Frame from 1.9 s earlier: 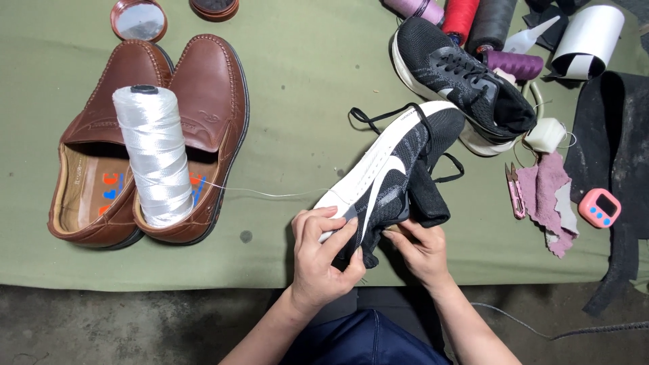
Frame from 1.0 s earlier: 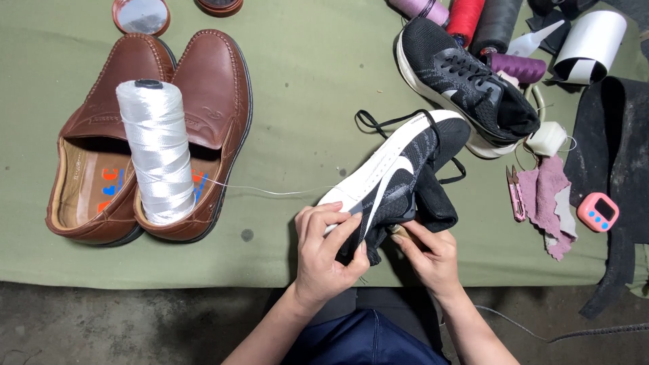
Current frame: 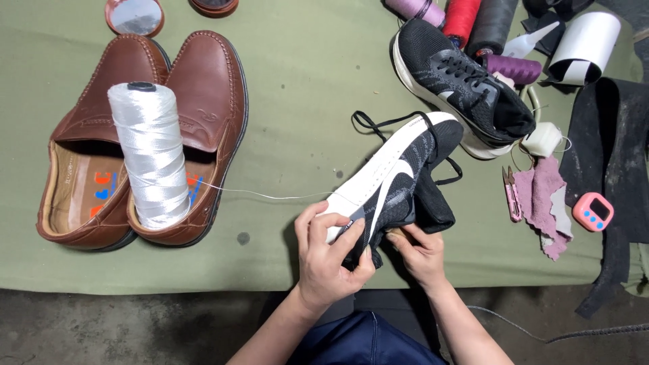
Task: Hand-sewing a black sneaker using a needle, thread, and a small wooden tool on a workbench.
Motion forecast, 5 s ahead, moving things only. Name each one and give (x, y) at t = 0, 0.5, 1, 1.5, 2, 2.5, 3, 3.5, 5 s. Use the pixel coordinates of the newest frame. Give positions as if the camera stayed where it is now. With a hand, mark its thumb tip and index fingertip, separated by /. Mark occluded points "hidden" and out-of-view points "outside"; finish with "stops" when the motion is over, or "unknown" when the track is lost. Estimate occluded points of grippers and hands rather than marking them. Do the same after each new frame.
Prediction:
black sneaker with white sole: (393, 185) (394, 180) (387, 174) (389, 179) (391, 179) (389, 176) (383, 166) (374, 162) (380, 178)
wooden-handled awl: (393, 233) (391, 229) (387, 225) (394, 229) (394, 229) (390, 225) (372, 217) (364, 208) hidden
white thread strand: (269, 197) (269, 197) (269, 197) (269, 197) (269, 197) (269, 197) (269, 197) (269, 197) (321, 185)
left hand: (362, 245)/(362, 223) (356, 243)/(360, 220) (357, 233)/(351, 212) (357, 235)/(353, 214) (357, 236)/(355, 214) (360, 240)/(359, 216) (353, 231)/(349, 204) (347, 221)/(341, 195) (332, 185)/(328, 186)
right hand: (389, 234)/(391, 227) (385, 231)/(386, 220) (385, 229)/(386, 216) (395, 231)/(396, 218) (391, 229)/(394, 217) (387, 224)/(388, 219) (372, 221)/(376, 208) (361, 211)/(364, 195) (382, 212)/(381, 200)

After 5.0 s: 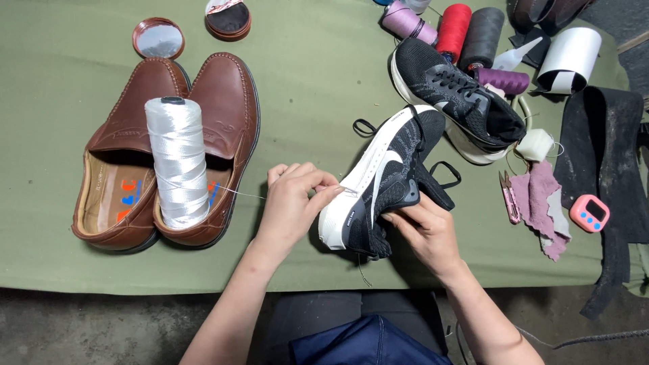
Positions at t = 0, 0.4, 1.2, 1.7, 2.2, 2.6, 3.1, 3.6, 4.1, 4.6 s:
black sneaker with white sole: (383, 182) (373, 185) (368, 186) (367, 188) (370, 190) (372, 190) (371, 190) (372, 190) (371, 191) (375, 209)
white thread strand: (330, 189) (336, 174) (311, 175) (305, 172) (306, 169) (304, 169) (305, 171) (294, 165) (239, 190) (231, 194)
left hand: (339, 188)/(336, 190) (337, 168)/(332, 173) (295, 163)/(294, 170) (293, 161)/(291, 168) (295, 159)/(293, 165) (293, 159)/(292, 166) (293, 160)/(292, 167) (294, 163)/(291, 167) (294, 160)/(289, 151) (283, 158)/(286, 132)
right hand: (387, 214)/(385, 203) (376, 216)/(377, 205) (348, 222)/(348, 216) (344, 222)/(343, 215) (346, 226)/(349, 215) (350, 229)/(356, 214) (358, 220)/(359, 214) (366, 222)/(364, 215) (373, 225)/(368, 214) (368, 242)/(365, 236)

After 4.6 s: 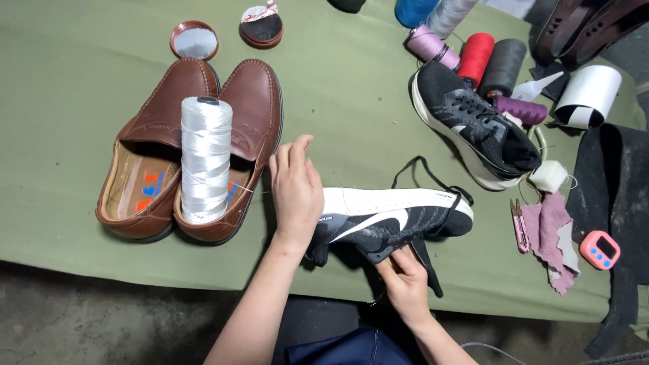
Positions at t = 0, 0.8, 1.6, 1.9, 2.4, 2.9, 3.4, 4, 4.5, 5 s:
black sneaker with white sole: (387, 221) (390, 201) (405, 206) (368, 198) (375, 218) (368, 209) (365, 205) (352, 200) stops
wooden-handled awl: hidden (381, 233) (394, 229) (355, 226) (363, 243) (357, 251) (362, 256) (373, 230) (386, 220) (381, 244)
white thread strand: (260, 192) (273, 194) (286, 186) (279, 189) stops
left hand: (303, 163)/(309, 137) (349, 202)/(325, 193) (361, 191)/(339, 187) (320, 200)/(294, 201) (318, 208)/(301, 212) (326, 192)/(340, 185) (320, 202)/(331, 196) (309, 234)/(305, 223) (309, 235)/(302, 218) (336, 271)/(313, 248)
right hand: (376, 253)/(374, 248) (381, 241)/(379, 227) (393, 239)/(389, 217) (357, 237)/(351, 212) (366, 254)/(361, 227) (362, 265)/(354, 237) (372, 275)/(363, 245) (352, 235)/(352, 221) (374, 219)/(370, 216) (360, 251)/(364, 236)

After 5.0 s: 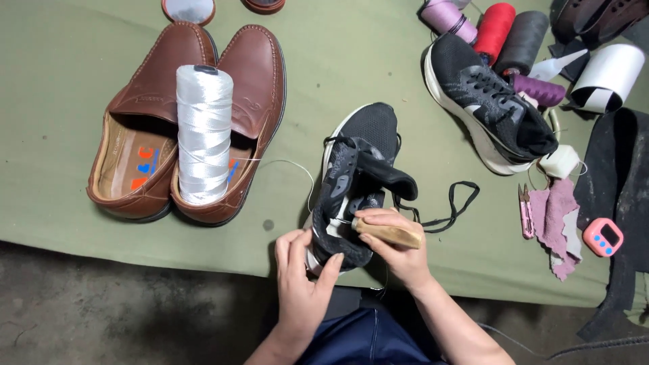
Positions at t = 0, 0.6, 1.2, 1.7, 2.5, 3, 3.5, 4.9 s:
black sneaker with white sole: (355, 185) (369, 196) (367, 194) (370, 196) (370, 196) (370, 196) (367, 195) (415, 211)
wooden-handled awl: (385, 232) (417, 234) (403, 250) (400, 247) (409, 246) (407, 237) (412, 231) hidden
white thread strand: (284, 161) (284, 161) (284, 197) (285, 198) (301, 196) (288, 178) (298, 196) (307, 171)
left hand: (338, 258)/(315, 234) (316, 234)/(324, 215) (321, 231)/(306, 228) (321, 224)/(317, 204) (296, 199)/(294, 197) (321, 239)/(306, 209) (305, 208)/(310, 215) (373, 188)/(371, 190)
right hand: (363, 239)/(368, 224) (399, 238)/(406, 227) (382, 249)/(393, 240) (374, 247)/(390, 237) (384, 244)/(397, 234) (387, 242)/(400, 231) (390, 234)/(409, 226) (392, 256)/(394, 251)

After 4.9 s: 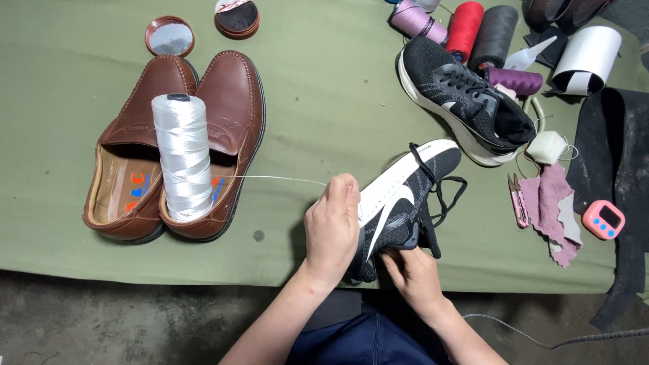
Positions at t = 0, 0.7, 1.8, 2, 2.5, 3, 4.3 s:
black sneaker with white sole: (401, 208) (399, 211) (401, 219) (397, 205) (386, 205) (384, 189) (389, 191)
wooden-handled awl: hidden hidden (403, 266) (403, 239) (409, 192) (545, 173) (471, 209)
white thread strand: (289, 178) (284, 176) (287, 174) (285, 171) (278, 163) (271, 164) (283, 180)
left hand: (352, 189)/(351, 191) (354, 188)/(353, 188) (347, 207)/(342, 182) (353, 191)/(347, 184) (340, 191)/(339, 176) (344, 179)/(333, 184) (327, 177)/(328, 183)
right hand: (385, 255)/(388, 250) (393, 264)/(393, 255) (396, 240)/(389, 238) (403, 239)/(384, 210) (405, 201)/(409, 183) (541, 174)/(550, 169) (377, 206)/(383, 204)

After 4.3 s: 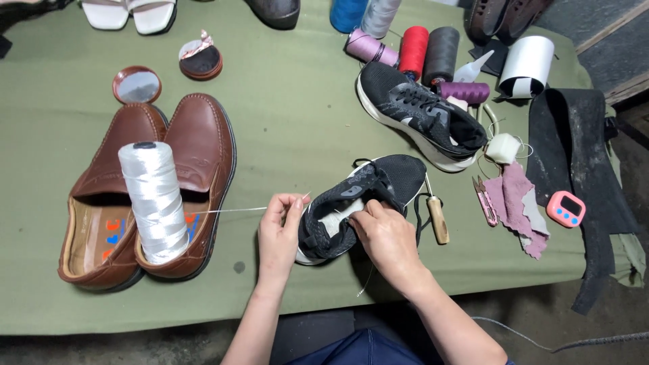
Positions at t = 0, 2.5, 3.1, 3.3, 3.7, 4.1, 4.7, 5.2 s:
black sneaker with white sole: (357, 203) (357, 203) (357, 203) (357, 203) (394, 231) (351, 195) (326, 202) (326, 202)
white thread strand: (259, 209) (276, 221) (264, 217) (241, 229) (270, 238) (257, 231) (262, 234) (263, 234)
right hand: (352, 223)/(357, 220) (371, 236)/(367, 241) (390, 234)/(384, 239) (377, 241)/(373, 246) (384, 255)/(382, 239) (363, 242)/(380, 243) (364, 235)/(364, 239) (363, 214)/(358, 224)

